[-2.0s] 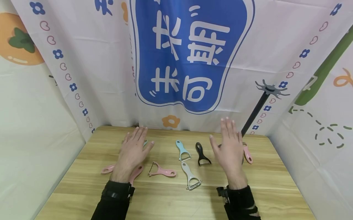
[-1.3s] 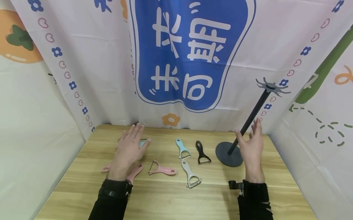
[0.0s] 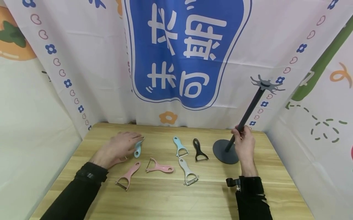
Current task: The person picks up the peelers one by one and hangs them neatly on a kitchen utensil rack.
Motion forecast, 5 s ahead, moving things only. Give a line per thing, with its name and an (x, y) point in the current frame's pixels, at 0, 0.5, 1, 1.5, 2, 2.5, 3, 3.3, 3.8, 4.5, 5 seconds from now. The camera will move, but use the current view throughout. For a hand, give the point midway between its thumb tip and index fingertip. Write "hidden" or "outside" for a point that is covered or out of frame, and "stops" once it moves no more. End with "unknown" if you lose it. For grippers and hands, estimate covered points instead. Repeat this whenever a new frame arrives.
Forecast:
dark gray utensil rack: (247, 116) (243, 115) (234, 116) stops
light blue peeler: (138, 148) (137, 148) (138, 149) (141, 148) (146, 142) (153, 134) (157, 126) (163, 122) (172, 118) (187, 109) (198, 102)
left hand: (135, 143) (133, 143) (134, 147) (135, 145) (142, 141) (148, 133) (152, 125) (157, 120) (168, 117) (182, 107) (192, 101)
right hand: (229, 128) (226, 128) (219, 128) stops

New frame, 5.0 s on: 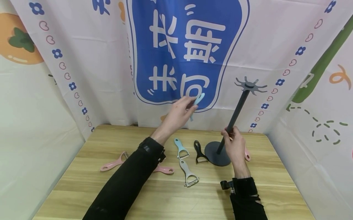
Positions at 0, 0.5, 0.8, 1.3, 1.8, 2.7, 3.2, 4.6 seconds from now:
light blue peeler: (196, 103) (205, 96) (212, 90) (224, 86) (232, 87) (233, 92) stops
left hand: (192, 103) (202, 96) (209, 91) (220, 86) (228, 87) (229, 92) (228, 93) (215, 100)

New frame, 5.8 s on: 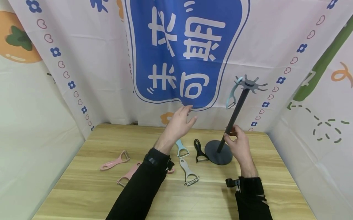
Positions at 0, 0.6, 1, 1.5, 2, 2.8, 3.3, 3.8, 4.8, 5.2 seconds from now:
light blue peeler: (181, 147) (181, 147) (181, 147) (181, 147) (184, 150) (182, 145) (180, 144) (180, 142) (185, 125) (186, 118)
left hand: (190, 111) (184, 122) (180, 129) (176, 140) (175, 142) (176, 145) (174, 146) (173, 146) (181, 125) (182, 117)

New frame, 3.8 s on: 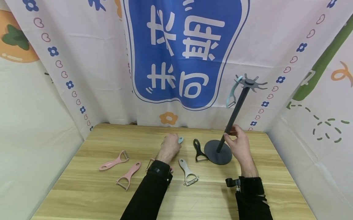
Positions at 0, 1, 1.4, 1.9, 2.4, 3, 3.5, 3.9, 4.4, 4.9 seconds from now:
light blue peeler: (179, 142) (184, 125) (185, 118) (186, 107) (190, 101) (197, 94) (206, 90) (213, 87) (220, 85) (226, 84)
left hand: (173, 146) (180, 125) (182, 117) (182, 106) (186, 99) (193, 93) (201, 90) (207, 87) (213, 85) (219, 85)

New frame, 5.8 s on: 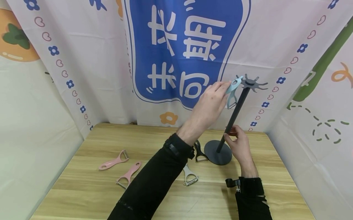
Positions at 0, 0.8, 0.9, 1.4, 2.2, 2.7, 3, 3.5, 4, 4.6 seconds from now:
light blue peeler: (231, 88) (231, 93) (231, 93) (230, 94) stops
left hand: (224, 89) (227, 93) (227, 93) (223, 96) (211, 108) (207, 117) (204, 122) (201, 128) (198, 134) (194, 145)

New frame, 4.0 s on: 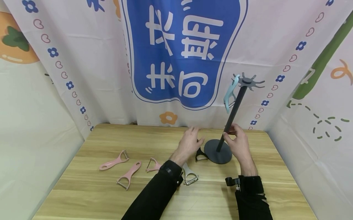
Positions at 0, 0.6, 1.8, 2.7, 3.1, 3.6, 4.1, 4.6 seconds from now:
black peeler: (199, 151) (199, 150) (199, 148) (197, 150) (197, 146) (196, 139) (196, 131) (197, 123)
left hand: (197, 134) (194, 145) (191, 151) (188, 152) (189, 149) (190, 141) (190, 134) (192, 123)

